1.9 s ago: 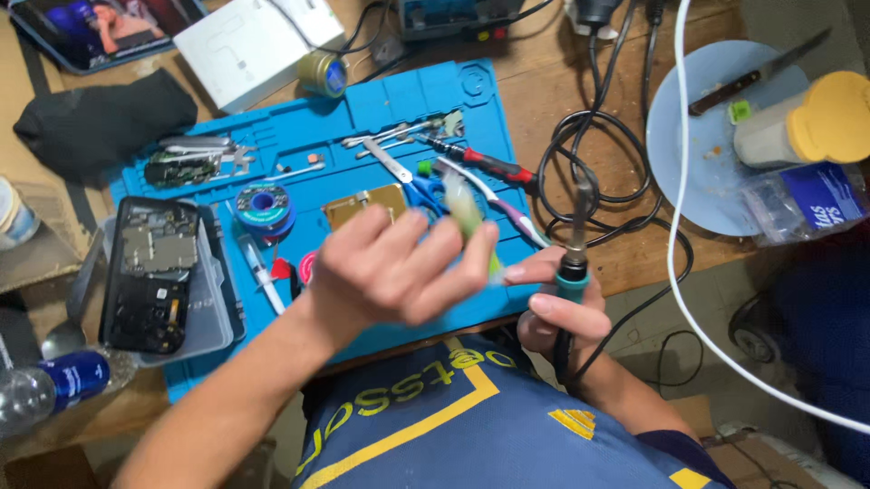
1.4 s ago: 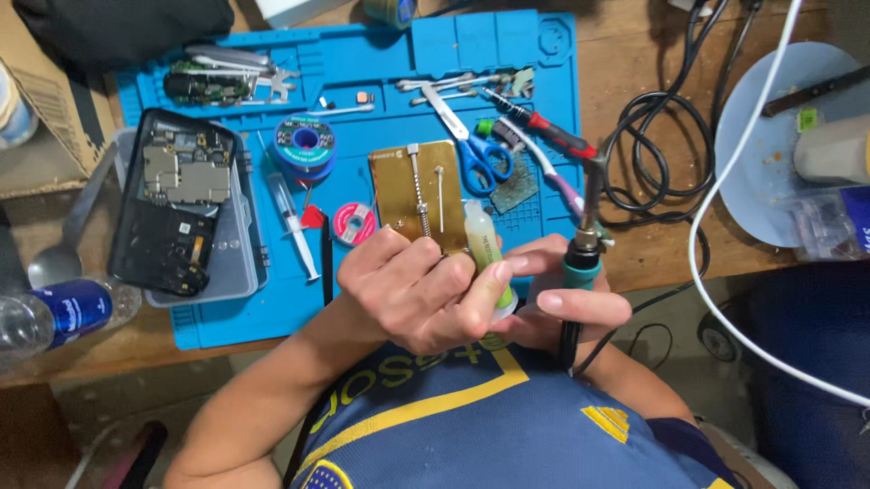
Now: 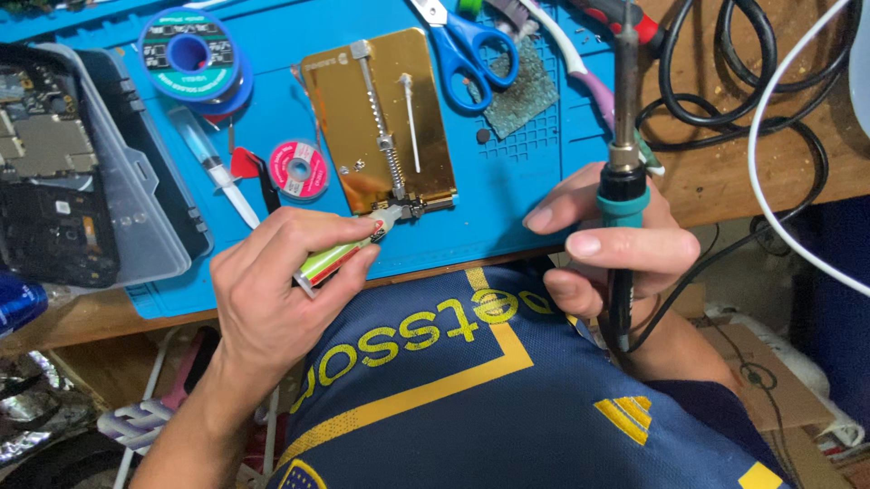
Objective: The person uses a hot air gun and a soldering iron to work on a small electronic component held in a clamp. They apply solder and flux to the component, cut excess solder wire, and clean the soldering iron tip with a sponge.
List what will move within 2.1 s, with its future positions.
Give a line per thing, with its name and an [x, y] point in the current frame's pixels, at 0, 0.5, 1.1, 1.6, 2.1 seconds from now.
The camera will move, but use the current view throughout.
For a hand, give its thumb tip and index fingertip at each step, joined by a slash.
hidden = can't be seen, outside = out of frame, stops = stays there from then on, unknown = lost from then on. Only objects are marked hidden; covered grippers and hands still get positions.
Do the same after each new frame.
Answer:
soldering iron with black and teal handle: [623, 201] [627, 202] [646, 221] [629, 218] [703, 195]
yellow-green flux syringe tube: [340, 253] [349, 250] [333, 257] [431, 305] [569, 239]
left hand: [374, 240]/[364, 228] [383, 233]/[372, 225] [329, 276]/[315, 234] [451, 298]/[435, 274] [539, 229]/[547, 167]
right hand: [555, 275]/[586, 244] [561, 276]/[596, 248] [598, 286]/[590, 276] [503, 291]/[556, 265] [557, 249]/[640, 252]

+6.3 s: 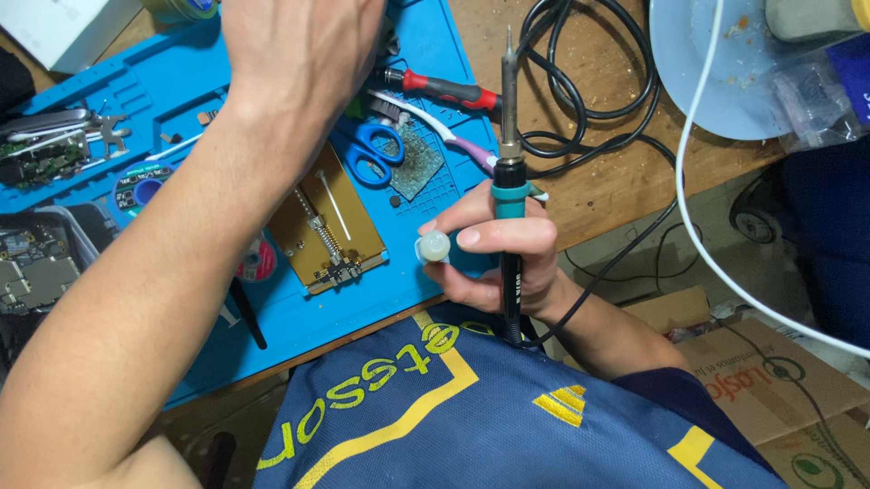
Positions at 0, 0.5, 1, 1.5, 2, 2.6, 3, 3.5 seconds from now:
soldering iron with black and teal handle: [510, 194] [512, 195] [507, 193] [511, 191] [499, 189] [477, 183] stops
yellow-green flux syringe tube: [432, 247] [432, 247] [431, 246] [434, 245] [425, 247] [416, 236] stops
right hand: [433, 263]/[474, 246] [429, 262]/[474, 246] [429, 261]/[474, 243] [433, 261]/[478, 243] [424, 272]/[470, 237] [413, 259]/[452, 228] stops

